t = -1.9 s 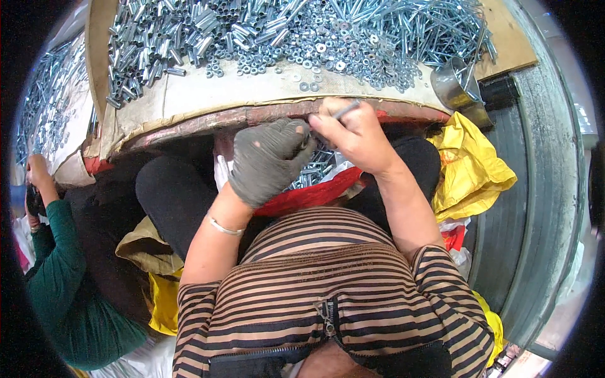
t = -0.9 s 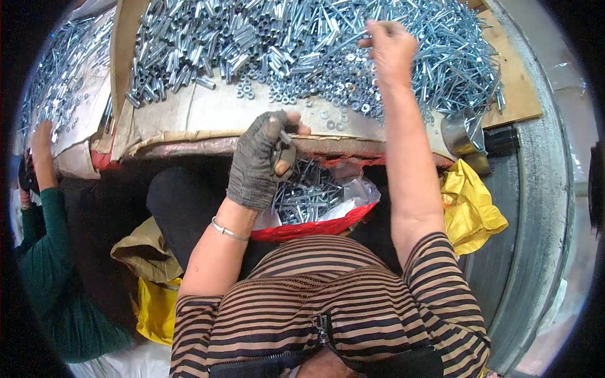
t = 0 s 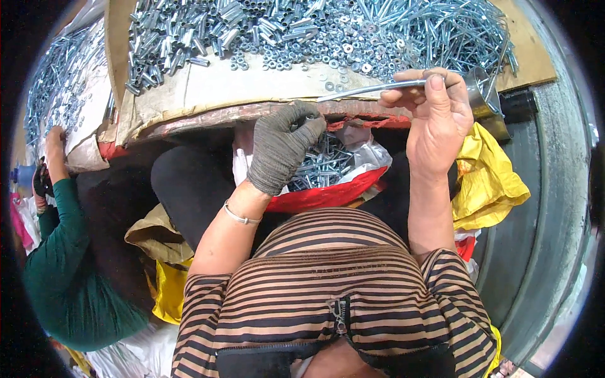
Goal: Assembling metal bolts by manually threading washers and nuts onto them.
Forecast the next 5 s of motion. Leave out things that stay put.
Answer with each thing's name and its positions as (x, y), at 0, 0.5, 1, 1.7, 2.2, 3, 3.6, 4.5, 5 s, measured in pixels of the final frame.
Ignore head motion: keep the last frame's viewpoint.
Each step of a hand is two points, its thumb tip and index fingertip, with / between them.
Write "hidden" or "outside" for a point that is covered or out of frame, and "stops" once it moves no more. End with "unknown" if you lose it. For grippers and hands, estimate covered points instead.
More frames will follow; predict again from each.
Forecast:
long steel bolt: (371, 90) (375, 108) (299, 102) (272, 86) (266, 85) (325, 93) (318, 95) (250, 57) (329, 96)
short metal sleeve: (301, 123) (319, 131) (314, 137) (299, 122) (292, 116) (300, 120) (305, 123) (306, 120) (308, 118)
flat steel washer: hidden hidden hidden hidden hidden (321, 100) (308, 117) (253, 82) (313, 111)
small hex nut: hidden hidden hidden hidden hidden hidden (330, 62) (253, 77) (315, 108)
left hand: (321, 123)/(318, 124) (334, 140)/(335, 125) (309, 117)/(317, 130) (302, 106)/(304, 117) (292, 97)/(293, 106) (311, 124)/(303, 116) (311, 130)/(302, 123) (275, 99)/(271, 101) (316, 123)/(308, 116)
right hand: (438, 78)/(428, 76) (426, 88)/(418, 83) (314, 144)/(324, 150) (307, 72)/(310, 69) (314, 84)/(321, 77) (340, 64)/(325, 65) (335, 58)/(328, 57) (329, 94)/(284, 85) (343, 66)/(324, 79)

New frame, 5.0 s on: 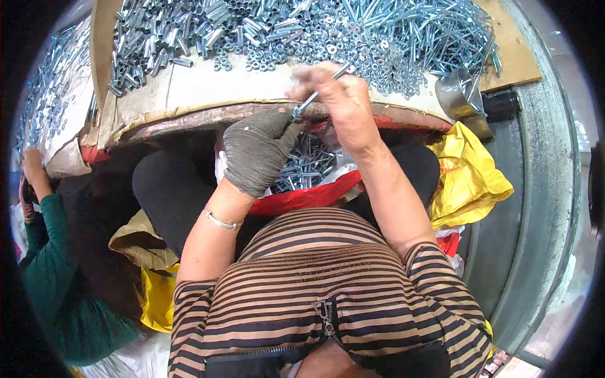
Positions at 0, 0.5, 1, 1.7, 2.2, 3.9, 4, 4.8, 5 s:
long steel bolt: (312, 98) (322, 152) hidden hidden hidden hidden hidden hidden hidden
long steel bolt: hidden hidden (347, 5) (331, 80) (291, 118) (277, 105) (276, 104) (288, 96) (311, 114)
handful of metal sleeves: hidden hidden (260, 125) (247, 117) (234, 121) hidden hidden hidden hidden
short metal sleeve: (290, 121) (303, 172) hidden hidden hidden hidden hidden hidden hidden
short metal sleeve: hidden hidden hidden (254, 101) (241, 102) (291, 138) (291, 138) hidden hidden
flat steel washer: (296, 113) (308, 167) hidden hidden hidden hidden hidden hidden hidden
small hex nut: (298, 111) (311, 164) hidden hidden hidden hidden hidden hidden hidden
left hand: (298, 125)/(290, 119) (301, 168)/(295, 167) (260, 92)/(267, 101) (234, 90)/(256, 88) (219, 92)/(238, 93) (287, 112)/(299, 124) (285, 110)/(298, 123) (301, 120)/(295, 130) (301, 139)/(292, 134)
right hand: (327, 69)/(307, 81) (318, 148)/(329, 157) (358, 14)/(361, 17) (342, 65)/(340, 67) (306, 126)/(301, 118) (350, 80)/(347, 73) (347, 80)/(344, 72) (325, 96)/(335, 90) (343, 79)/(348, 84)

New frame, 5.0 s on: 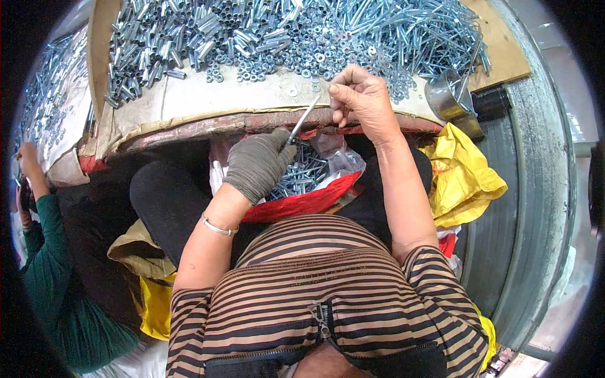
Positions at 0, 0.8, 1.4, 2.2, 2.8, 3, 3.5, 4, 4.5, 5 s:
long steel bolt: (302, 121) (292, 102) (295, 108) (310, 108) (302, 107) (323, 114) (298, 105) (319, 112) (316, 104) (325, 119)
flat steel washer: (326, 90) (288, 121) (289, 130) (295, 127) (290, 129) (288, 127) (282, 122) (297, 130) (296, 128) (310, 142)
small hex nut: hidden (317, 71) (321, 62) (297, 123) (292, 125) (290, 123) (285, 118) (300, 127) (299, 124) (313, 138)
left hand: (292, 146)/(283, 141) (299, 136)/(294, 137) (297, 138)/(292, 142) (296, 140)/(285, 131) (296, 143)/(289, 139) (304, 149)/(298, 143) (289, 132)/(280, 132) (299, 144)/(291, 141) (301, 144)/(295, 138) (317, 162)/(310, 162)
right hand: (331, 86)/(336, 90) (314, 75)/(322, 68) (318, 70)/(325, 70) (333, 100)/(324, 85) (300, 119)/(296, 122) (280, 122)/(268, 116) (324, 91)/(294, 95) (309, 124)/(299, 127) (293, 107)/(297, 119) (329, 93)/(321, 103)

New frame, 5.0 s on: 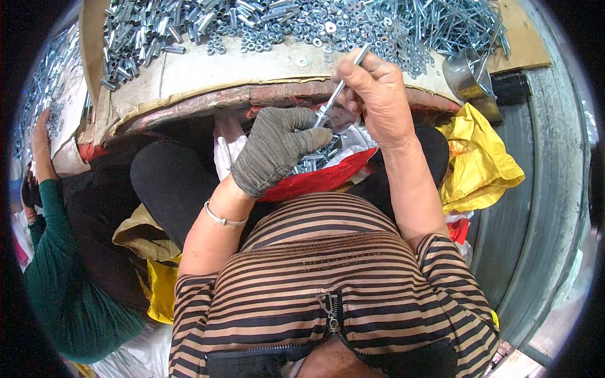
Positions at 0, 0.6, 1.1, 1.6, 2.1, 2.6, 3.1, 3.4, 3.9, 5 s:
long steel bolt: hidden hidden hidden hidden outside (353, 18) (376, 74) (363, 74) (301, 119) (270, 81)
handful of metal sleeves: hidden hidden (202, 98) (243, 104) (263, 110) (257, 105) (272, 124) hidden hidden hidden
short metal sleeve: hidden hidden hidden hidden hidden (265, 77) (283, 96) (298, 103) (262, 99) (290, 116)
left hand: (329, 137)/(322, 137) (333, 139)/(318, 136) (201, 73)/(218, 57) (239, 72)/(257, 69) (259, 77)/(268, 87) (253, 73)/(269, 70) (283, 90)/(296, 89) (311, 109)/(309, 107) (238, 87)/(258, 84) (294, 94)/(297, 106)
right hand: (344, 62)/(334, 73) (323, 80)/(330, 97) (306, 82)/(314, 85) (299, 16)/(310, 12) outside (338, 31)/(338, 32) (369, 69)/(353, 67) (356, 68)/(344, 71) (309, 178)/(313, 80) (338, 57)/(336, 53)

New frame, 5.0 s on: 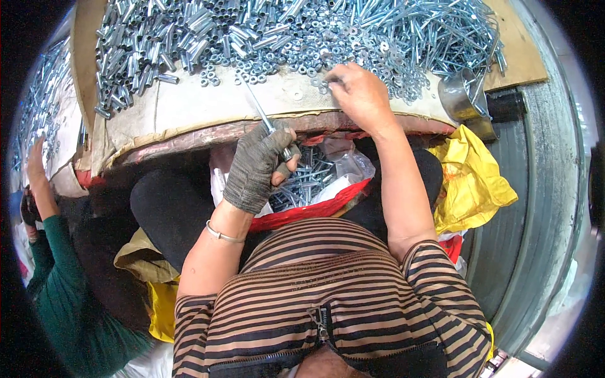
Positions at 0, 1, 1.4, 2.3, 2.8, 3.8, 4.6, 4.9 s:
long steel bolt: (264, 115) (277, 108) (309, 119) (268, 95) (321, 122) (293, 93) (293, 93) (253, 114)
flat steel washer: hidden hidden (335, 94) (271, 116) (301, 142) (279, 127) (281, 126) (273, 123)
small hex nut: hidden hidden hidden hidden (327, 118) (280, 125) (281, 125) (273, 120)
left hand: (288, 129)/(291, 141) (289, 137)/(283, 138) (292, 153)/(282, 146) (283, 137)/(279, 135) (303, 156)/(292, 151) (292, 143)/(286, 139) (287, 139)/(287, 137) (257, 129)/(251, 125)
right hand: (332, 84)/(331, 79) (315, 81)/(324, 78) (343, 94)/(329, 89) (284, 63)/(288, 54) (330, 122)/(323, 114) (275, 114)/(267, 113) (281, 117)/(280, 121) (262, 142)/(236, 125)

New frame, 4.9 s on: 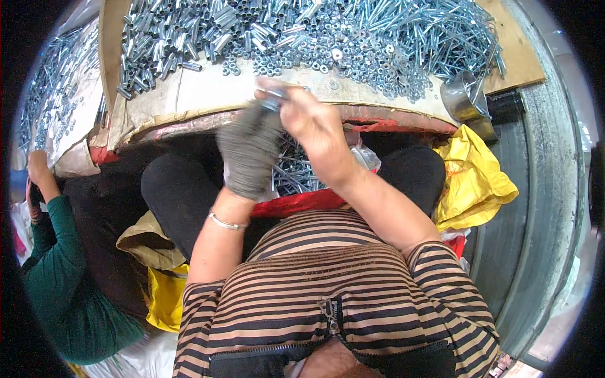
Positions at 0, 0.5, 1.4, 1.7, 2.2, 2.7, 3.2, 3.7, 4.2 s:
long steel bolt: (274, 96) (292, 72) (312, 84) (308, 85) (282, 70) (300, 89) (324, 106) (333, 108) (288, 77)
flat steel washer: (290, 109) (278, 103) (296, 114) (286, 108) (269, 99) (284, 121) (303, 133) (312, 134) hidden
small hex nut: (291, 104) (280, 99) (300, 109) (289, 103) (272, 94) (291, 115) (308, 129) (360, 79) hidden
left hand: (275, 113)/(270, 110) (282, 111)/(276, 113) (299, 120)/(294, 123) (303, 124)/(299, 126) (271, 105)/(264, 107) (294, 134)/(283, 140) (311, 144)/(298, 153) (317, 144)/(306, 153) (297, 112)/(297, 127)
right hand: (285, 114)/(259, 104) (347, 67)/(318, 73) (300, 99)/(293, 101) (288, 90)/(283, 95) (279, 82)/(284, 91) (285, 110)/(282, 108) (308, 127)/(303, 119) (361, 84)/(353, 83) (473, 71)/(472, 71)

